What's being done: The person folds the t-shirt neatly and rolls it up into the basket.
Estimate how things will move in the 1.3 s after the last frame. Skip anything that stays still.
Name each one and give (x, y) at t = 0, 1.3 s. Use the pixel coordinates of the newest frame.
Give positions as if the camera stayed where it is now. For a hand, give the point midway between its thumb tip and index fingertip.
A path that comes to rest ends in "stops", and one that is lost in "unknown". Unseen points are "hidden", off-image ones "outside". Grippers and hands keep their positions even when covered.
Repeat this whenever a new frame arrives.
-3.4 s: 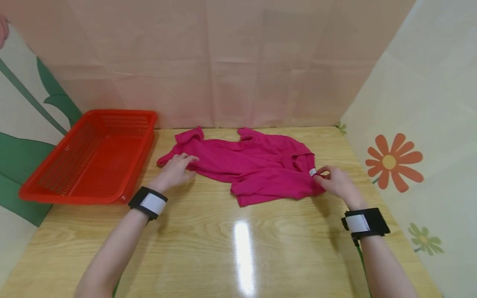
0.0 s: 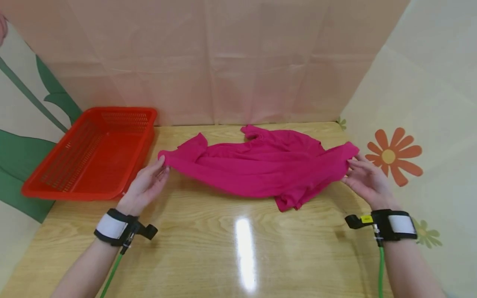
left hand: (176, 156) (159, 150)

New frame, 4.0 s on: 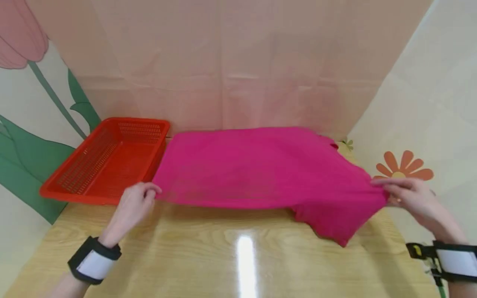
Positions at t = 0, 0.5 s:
magenta t-shirt: (268, 172) (256, 204)
left hand: (169, 188) (200, 209)
right hand: (385, 182) (351, 199)

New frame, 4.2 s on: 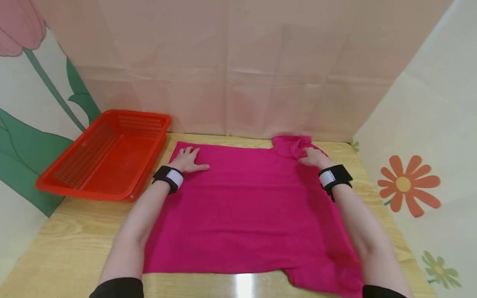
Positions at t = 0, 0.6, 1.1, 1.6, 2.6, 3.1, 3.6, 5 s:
magenta t-shirt: (252, 209) (252, 208) (257, 208) (257, 208) (258, 208) (257, 208) (258, 209) (258, 195)
left hand: (215, 158) (217, 159) (217, 187) (187, 259) (163, 258) (161, 263) (159, 267) (157, 219)
right hand: (313, 156) (316, 157) (322, 179) (354, 250) (379, 272) (378, 277) (386, 276) (390, 235)

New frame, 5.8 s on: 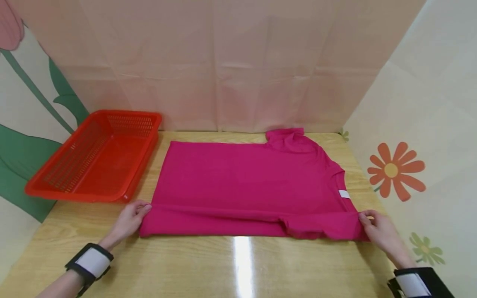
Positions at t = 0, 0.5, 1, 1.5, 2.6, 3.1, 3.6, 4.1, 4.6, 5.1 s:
left hand: (163, 207) (164, 205) (163, 206) (165, 205) (183, 223) (183, 222) (183, 222) (183, 223) (183, 222) (189, 219)
right hand: (374, 214) (371, 215) (368, 217) (367, 217) (355, 213) (349, 201) (346, 217) (330, 180) (332, 173) (363, 214)

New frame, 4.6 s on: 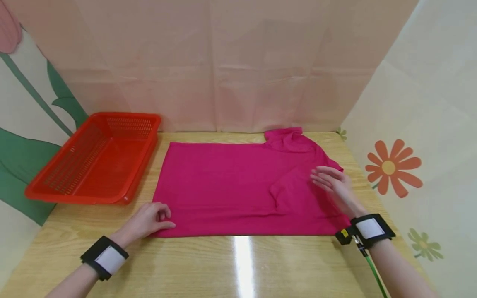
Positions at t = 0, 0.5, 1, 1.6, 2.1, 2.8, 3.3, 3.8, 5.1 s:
magenta t-shirt: (250, 188) (251, 188) (251, 188) (252, 189) (252, 189) (252, 189) (252, 189) (252, 189) (252, 198)
left hand: (184, 223) (191, 219) (193, 220) (214, 212) (229, 219) (202, 169) (204, 169) (203, 191) (191, 149)
right hand: (331, 171) (362, 212) (362, 213) (324, 209) (291, 201) (311, 174) (314, 169) (318, 178) (329, 150)

